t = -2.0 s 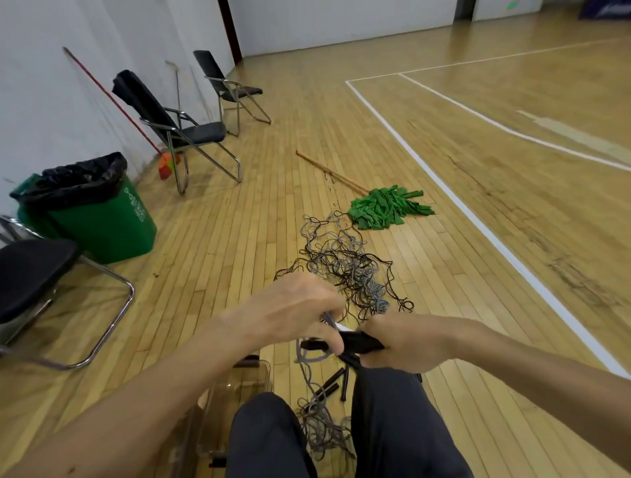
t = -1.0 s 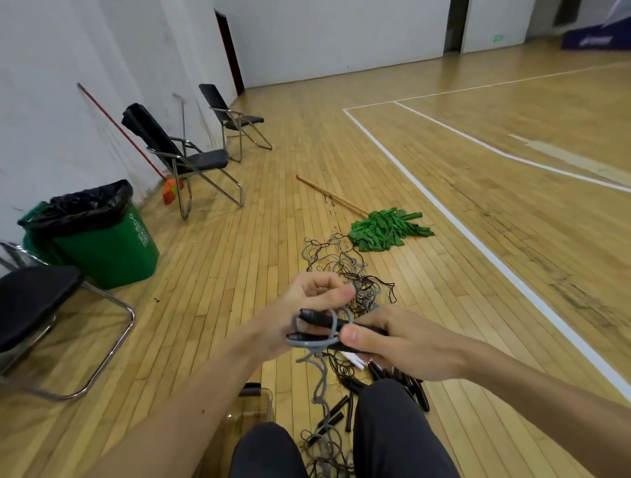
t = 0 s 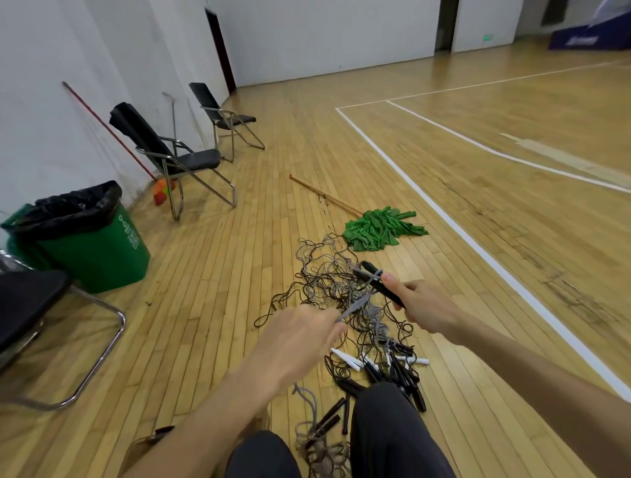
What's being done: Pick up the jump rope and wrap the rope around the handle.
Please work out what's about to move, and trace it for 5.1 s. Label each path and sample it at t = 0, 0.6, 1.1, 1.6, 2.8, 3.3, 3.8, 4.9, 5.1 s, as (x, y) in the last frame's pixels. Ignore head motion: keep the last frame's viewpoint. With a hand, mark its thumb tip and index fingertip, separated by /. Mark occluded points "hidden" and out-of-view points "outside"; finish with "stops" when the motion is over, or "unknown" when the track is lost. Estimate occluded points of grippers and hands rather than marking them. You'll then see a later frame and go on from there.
gray jump rope with black handles: (375, 282) (327, 351) (314, 349) (322, 276) (328, 363) (297, 454) (289, 452) (392, 328) (385, 341)
left hand: (350, 318)/(338, 324) (338, 284)/(328, 280) (340, 292)/(326, 311) (321, 294)/(322, 328) (336, 342)/(311, 339) (322, 351)/(306, 342) (321, 358)/(312, 369) (324, 394)/(303, 422) (322, 395)/(291, 420)
right hand: (382, 272)/(395, 309) (328, 337)/(370, 366) (325, 325)/(354, 374) (324, 328)/(346, 327) (337, 380)/(353, 381) (323, 477)/(349, 471) outside (386, 355)/(399, 360) (384, 368)/(396, 370)

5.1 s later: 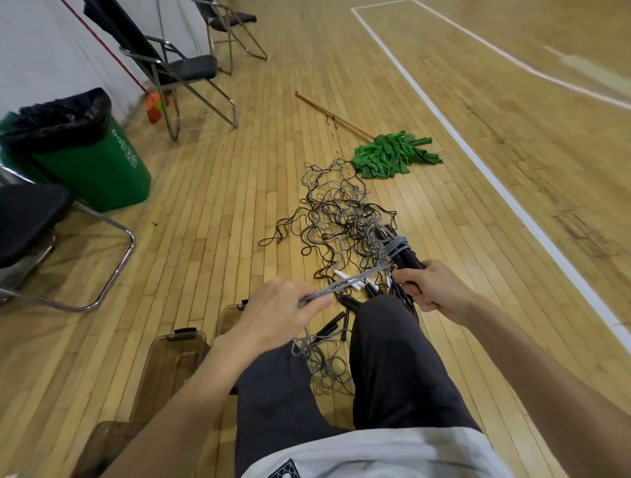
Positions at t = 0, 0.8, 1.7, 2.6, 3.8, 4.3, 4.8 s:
gray jump rope with black handles: (397, 250) (321, 342) (324, 269) (367, 245) (329, 345) (330, 377) (339, 309)
left hand: (332, 295)/(301, 315) (343, 267)/(324, 263) (315, 285)/(322, 290) (330, 296)/(322, 320) (346, 295)/(324, 279) (349, 310)/(335, 298) (358, 318)/(336, 307)
right hand: (393, 277)/(404, 279) (339, 369)/(357, 368) (333, 320)/(336, 326) (372, 276)/(379, 282) (336, 366)/(368, 371) (345, 402)/(381, 393) (359, 348)/(372, 348)

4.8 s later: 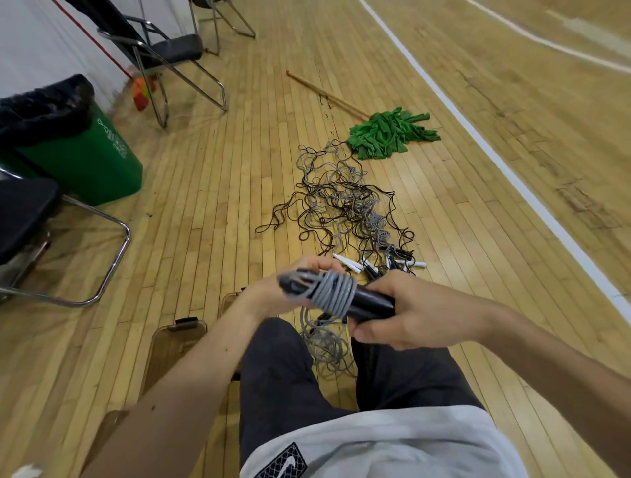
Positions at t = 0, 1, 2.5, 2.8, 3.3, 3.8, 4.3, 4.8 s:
gray jump rope with black handles: (334, 294) (378, 245) (310, 342) (321, 296) (358, 243) (380, 239) (356, 296) (337, 343)
left hand: (355, 303)/(332, 291) (334, 295)/(325, 305) (334, 285)/(331, 292) (331, 289)/(334, 289) (332, 271)/(332, 300) (338, 293)/(334, 305) (353, 276)/(334, 266) (354, 291)/(314, 251)
right hand: (356, 333)/(370, 333) (380, 269)/(393, 271) (315, 374)/(360, 369) (335, 341)/(356, 337) (356, 280)/(353, 286) (381, 264)/(385, 274) (370, 318)/(377, 322) (364, 359)/(379, 357)

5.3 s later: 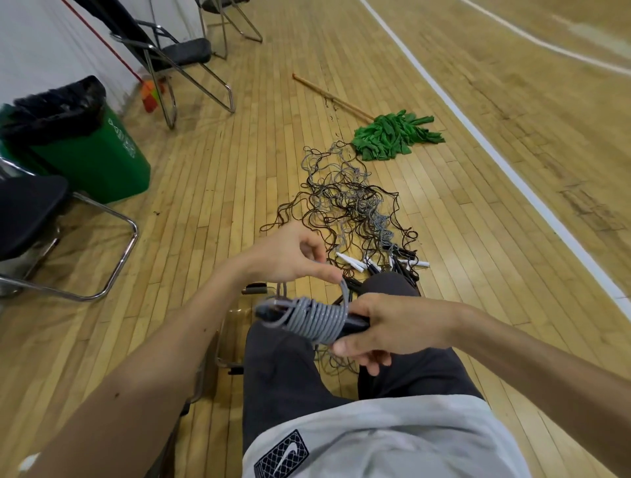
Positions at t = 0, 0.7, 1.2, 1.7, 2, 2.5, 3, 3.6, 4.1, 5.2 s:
gray jump rope with black handles: (315, 319) (354, 253) (374, 233) (348, 297) (326, 323) (322, 329) (335, 261) (364, 248) (357, 264) (339, 350)
left hand: (350, 277)/(322, 273) (343, 285)/(332, 320) (343, 307)/(325, 329) (342, 277)/(319, 272) (362, 271)/(346, 256) (349, 274)/(337, 282) (329, 276)/(323, 296) (331, 290)/(310, 310) (341, 273)/(318, 276) (360, 312)/(322, 299)
right hand: (332, 346)/(346, 349) (360, 290)/(363, 288) (378, 265)/(382, 267) (370, 324)/(377, 320) (356, 344)/(354, 340) (347, 345)/(350, 342) (345, 301)/(348, 298) (370, 276)/(379, 280) (365, 290)/(375, 292) (366, 366)/(377, 359)

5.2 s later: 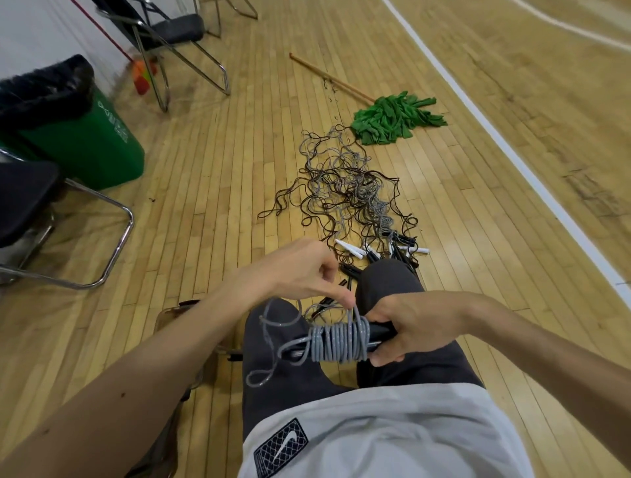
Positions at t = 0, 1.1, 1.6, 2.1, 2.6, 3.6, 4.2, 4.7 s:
gray jump rope with black handles: (338, 340) (370, 230) (358, 262) (338, 320) (337, 340) (367, 228) (380, 223) (358, 265)
left hand: (360, 301)/(321, 288) (340, 292)/(335, 305) (341, 287)/(320, 301) (344, 293)/(321, 294) (352, 304)/(313, 297) (351, 293)/(349, 288) (331, 282)/(338, 280) (335, 260)/(335, 259)
right hand: (366, 356)/(378, 350) (377, 260)/(384, 264) (372, 286)/(380, 284) (369, 341)/(383, 337) (368, 360)/(384, 356) (360, 243)/(380, 267) (371, 232)/(399, 254) (351, 273)/(383, 288)

